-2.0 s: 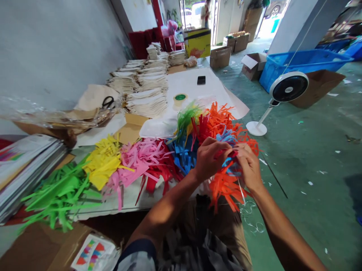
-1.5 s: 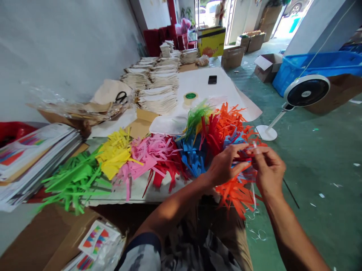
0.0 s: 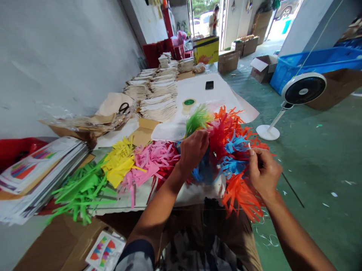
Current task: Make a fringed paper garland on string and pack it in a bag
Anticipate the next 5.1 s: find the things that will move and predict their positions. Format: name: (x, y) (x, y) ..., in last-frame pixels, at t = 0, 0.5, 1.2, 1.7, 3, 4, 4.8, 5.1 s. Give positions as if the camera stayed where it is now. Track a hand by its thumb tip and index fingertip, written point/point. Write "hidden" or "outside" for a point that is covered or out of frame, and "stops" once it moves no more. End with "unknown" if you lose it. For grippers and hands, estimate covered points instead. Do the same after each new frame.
fringed paper garland on white string: (240, 182) (239, 189) (241, 192) (239, 192) (239, 192) (238, 192) (239, 190) (241, 189)
pink paper tassel: (212, 143) (227, 141) (230, 141) (230, 141) (230, 145) (230, 144) stops
left hand: (208, 137)/(208, 137) (237, 157)/(233, 155) (234, 158)/(232, 155) (231, 153)/(229, 150) (232, 148)/(225, 148) (236, 153)/(229, 151) (239, 157)/(237, 151) (245, 158)/(240, 155)
right hand: (251, 154)/(246, 153) (234, 157)/(229, 156) (232, 155)/(231, 160) (233, 155)/(229, 153) (236, 159)/(237, 143) (234, 158)/(236, 141) (237, 157)/(240, 142) (243, 158)/(248, 143)

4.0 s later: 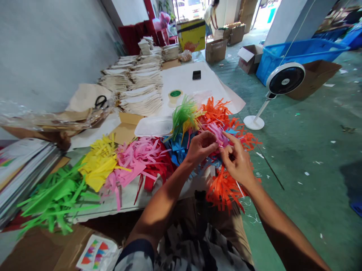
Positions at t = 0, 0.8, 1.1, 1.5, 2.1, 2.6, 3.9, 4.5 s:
fringed paper garland on white string: (225, 183) (226, 182) (228, 180) (230, 180) stops
left hand: (223, 145)/(216, 143) (226, 149)/(224, 143) (232, 150)/(227, 146) (232, 148)/(227, 147) (230, 147)/(228, 144) (231, 147)/(226, 146) (228, 146)/(222, 145) (230, 145)/(222, 144)
right hand: (221, 150)/(222, 133) (224, 149)/(226, 134) (229, 150)/(234, 134) (229, 153)/(234, 134) (231, 148)/(232, 136) (231, 146)/(231, 147) (229, 147)/(230, 152) (230, 146)/(230, 151)

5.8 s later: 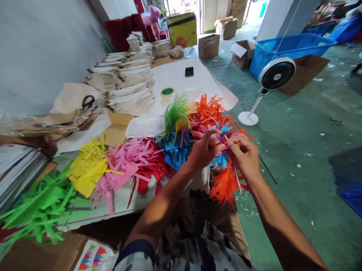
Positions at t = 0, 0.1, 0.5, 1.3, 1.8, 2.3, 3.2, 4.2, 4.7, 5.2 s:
yellow paper tassel: (183, 121) (183, 121) (183, 121) (181, 123) (188, 133) (203, 145) (203, 165) (206, 170) (207, 163) (208, 165)
left hand: (222, 145)/(221, 136) (222, 147)/(223, 142) (227, 150)/(226, 150) (173, 135)/(175, 133) (187, 131)/(187, 129) (216, 143)/(215, 148) (219, 149)/(218, 151) (216, 144)/(215, 144) (221, 143)/(211, 142) (220, 144)/(212, 144)
right hand: (228, 141)/(226, 145) (232, 139)/(230, 142) (235, 135)/(234, 139) (226, 135)/(225, 140) (225, 138)/(224, 143) (219, 142)/(216, 141) (220, 144)/(218, 147) (221, 143)/(219, 145) (221, 146)/(220, 149) (219, 147)/(219, 150)

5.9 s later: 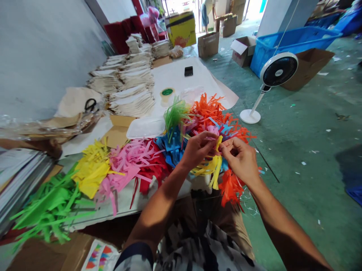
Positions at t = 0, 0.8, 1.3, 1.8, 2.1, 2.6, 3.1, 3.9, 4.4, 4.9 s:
fringed paper garland on white string: (230, 181) (228, 177) (223, 171) (224, 173) (226, 172) (228, 177) stops
yellow paper tassel: (210, 165) (213, 168) (205, 164) (206, 165) (207, 164) (206, 170) (208, 171) stops
green paper tassel: (175, 114) (175, 114) (175, 114) (178, 118) (179, 121) (191, 137) (200, 153) (203, 156) stops
left hand: (222, 142)/(218, 140) (223, 142)/(223, 140) (179, 136)/(178, 135) (172, 137)/(171, 136) (181, 136)/(182, 136) (220, 146)/(221, 139) (220, 141)/(215, 138) (218, 137)/(213, 140) (218, 136)/(215, 137) (221, 137)/(222, 134)
right hand: (222, 146)/(222, 151) (223, 144)/(223, 147) (226, 137)/(225, 140) (224, 137)/(223, 141) (226, 137)/(225, 138) (215, 147)/(212, 148) (214, 146)/(214, 148) (217, 150)/(226, 125) (219, 147)/(225, 126) (220, 147)/(218, 142)

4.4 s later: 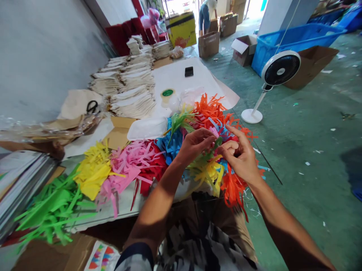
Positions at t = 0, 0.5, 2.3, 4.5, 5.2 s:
fringed paper garland on white string: (228, 181) (228, 182) (278, 197) (239, 181) (242, 182)
yellow paper tassel: (210, 174) (210, 174) (270, 184) (227, 178) (232, 184)
green paper tassel: (204, 157) (206, 157) (262, 175) (216, 178) (215, 178)
orange paper tassel: hidden hidden hidden (227, 145) (217, 154)
left hand: (218, 138)/(215, 139) (221, 138)/(223, 135) (292, 201)/(281, 176) (233, 141)/(228, 145) (221, 168)/(219, 157)
right hand: (219, 149)/(225, 126) (220, 148)/(219, 144) (327, 129)/(322, 136) (236, 140)/(232, 138) (239, 136)/(237, 141)

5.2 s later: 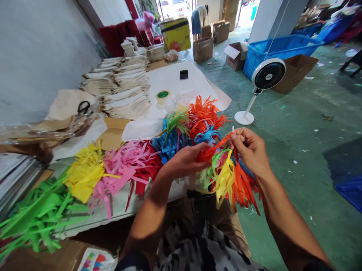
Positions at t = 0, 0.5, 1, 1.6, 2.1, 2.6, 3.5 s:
green paper tassel: (208, 175) (209, 180) (207, 183) hidden hidden hidden hidden
orange paper tassel: (210, 152) (214, 157) (210, 162) (208, 164) (206, 161) (207, 163) (205, 168)
left hand: (214, 165)/(213, 155) (221, 146)/(224, 144) (222, 150)/(221, 149) (218, 144)/(214, 147) (215, 140)/(212, 143) (219, 142)/(215, 147) (205, 138)/(204, 137)
right hand: (230, 135)/(229, 139) (226, 138)/(226, 143) (223, 142)/(220, 141) (221, 142)/(219, 146) (219, 147)/(219, 129) (218, 149)/(221, 125) (226, 143)/(227, 149)

